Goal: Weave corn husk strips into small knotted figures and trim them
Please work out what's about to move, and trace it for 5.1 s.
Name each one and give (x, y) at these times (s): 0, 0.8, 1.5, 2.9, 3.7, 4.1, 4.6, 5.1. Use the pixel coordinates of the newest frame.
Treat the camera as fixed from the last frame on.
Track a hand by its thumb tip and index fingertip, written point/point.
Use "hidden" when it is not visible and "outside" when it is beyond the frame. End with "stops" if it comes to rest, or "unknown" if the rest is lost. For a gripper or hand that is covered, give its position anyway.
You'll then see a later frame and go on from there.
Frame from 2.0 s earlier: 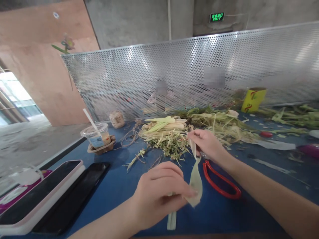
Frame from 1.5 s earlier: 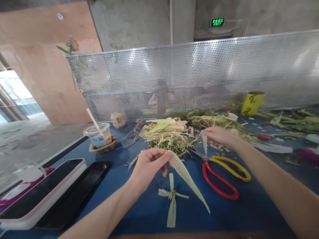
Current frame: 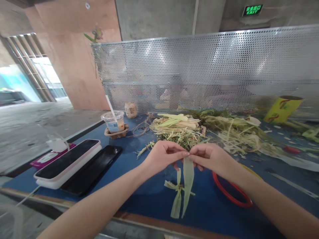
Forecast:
wide corn husk strip: (188, 181) (184, 179) (187, 182) (186, 187) (189, 184) (187, 179) (186, 178) (188, 179)
left hand: (189, 153)/(188, 155) (188, 156)/(187, 153) (187, 156)/(186, 152) (182, 158)/(194, 142) (188, 158)/(184, 135) (188, 155)/(185, 139) (187, 154)/(183, 140) (189, 156)/(185, 143)
right hand: (188, 157)/(190, 162) (187, 155)/(188, 162) (188, 157)/(188, 163) (185, 161)/(190, 169) (187, 158)/(189, 166) (188, 155)/(189, 164) stops

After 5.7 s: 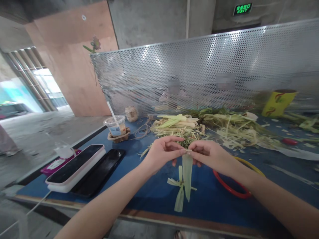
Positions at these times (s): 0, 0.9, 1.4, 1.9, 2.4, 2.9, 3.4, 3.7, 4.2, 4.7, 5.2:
wide corn husk strip: (187, 173) (185, 172) (189, 174) (187, 174) (187, 173) (187, 173) (187, 172) (188, 170) stops
left hand: (188, 151)/(185, 141) (188, 155)/(186, 142) (188, 154)/(187, 146) (188, 154)/(186, 144) (187, 153)/(186, 144) (189, 154)/(187, 145) (187, 153)/(186, 144) (189, 155)/(188, 147) (188, 155)/(187, 145) (187, 154)/(186, 144) (189, 156)/(188, 147)

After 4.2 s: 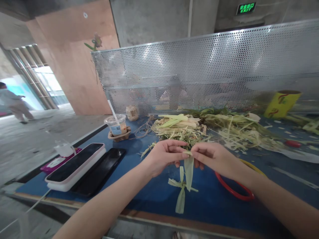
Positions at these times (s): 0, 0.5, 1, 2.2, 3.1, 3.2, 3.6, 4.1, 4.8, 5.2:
wide corn husk strip: (189, 169) (187, 168) (189, 168) (186, 163) (187, 162) (188, 162) (186, 161) (187, 158) (187, 156) (188, 155)

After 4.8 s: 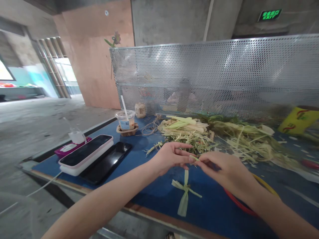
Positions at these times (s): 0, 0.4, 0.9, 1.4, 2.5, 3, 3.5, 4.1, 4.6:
wide corn husk strip: (194, 159) (196, 158) (194, 156) (195, 152) (194, 146) (194, 147) (192, 145) (193, 151) (197, 158)
cross-shaped knotted husk figure: (186, 189) (186, 189) (186, 189) (186, 189) (201, 156) (196, 152) (196, 152) (197, 156) (198, 160)
left hand: (198, 160)/(194, 148) (197, 159)/(193, 144) (196, 159)/(192, 139) (194, 153)/(190, 138) (192, 148)/(189, 139) (193, 151)/(190, 143) (191, 149)/(187, 141) (194, 154)/(190, 146) (196, 160)/(194, 152)
right hand: (200, 162)/(203, 168) (198, 162)/(201, 162) (198, 158)/(197, 164) (199, 159)/(199, 164) (199, 155)/(198, 151) (201, 161)/(197, 148) (197, 159)/(193, 150) (196, 162)/(193, 159) (194, 166)/(192, 156)

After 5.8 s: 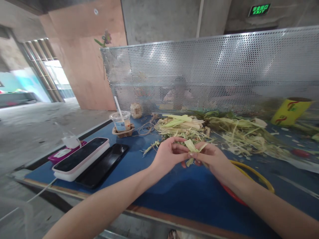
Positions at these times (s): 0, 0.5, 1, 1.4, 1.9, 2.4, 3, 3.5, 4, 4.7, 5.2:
cross-shaped knotted husk figure: (192, 152) (195, 155) (196, 162) (201, 165) (199, 158) (196, 156) (197, 156) (194, 153) (199, 159) (197, 156) (196, 154)
left hand: (196, 155)/(186, 142) (196, 161)/(192, 141) (200, 173)/(201, 142) (192, 168)/(205, 159) (188, 156)/(194, 151) (187, 153)/(193, 147) (191, 157)/(194, 151) (184, 154)/(187, 154) (196, 162)/(189, 157) (199, 162)/(188, 160) (194, 151)/(186, 160)
right hand: (191, 154)/(196, 153) (193, 156)/(199, 156) (192, 164)/(195, 164) (195, 166)/(197, 162) (196, 156)/(197, 155) (194, 154)/(195, 153) (195, 152)/(197, 151) (193, 150)/(194, 151) (196, 150)/(199, 151) (195, 151)/(193, 151) (195, 151)/(193, 144)

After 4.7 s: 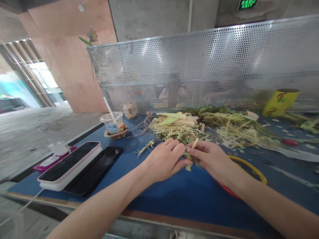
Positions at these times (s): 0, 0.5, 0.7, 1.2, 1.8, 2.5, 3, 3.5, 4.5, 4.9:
cross-shaped knotted husk figure: (189, 155) (189, 152) (187, 150) (185, 150) (184, 151) (155, 129) (153, 129) (153, 129) (165, 135) (165, 135)
short piece of twine: hidden hidden hidden hidden hidden (160, 158) (160, 158) (161, 156) (163, 152) (164, 152)
left hand: (191, 161)/(181, 159) (186, 149)/(179, 159) (185, 148)/(178, 158) (182, 147)/(177, 156) (182, 150)/(178, 160) (153, 126)/(150, 135) (150, 126)/(149, 135) (151, 126)/(150, 136) (160, 135)/(161, 139) (162, 138)/(164, 139)
right hand: (187, 149)/(186, 150) (188, 150)/(186, 142) (186, 155)/(187, 133) (186, 153)/(183, 141) (184, 154)/(181, 144) (169, 151)/(164, 153) (169, 155)/(164, 158) (172, 155)/(165, 157) (177, 141)/(172, 133) (177, 138)/(174, 133)

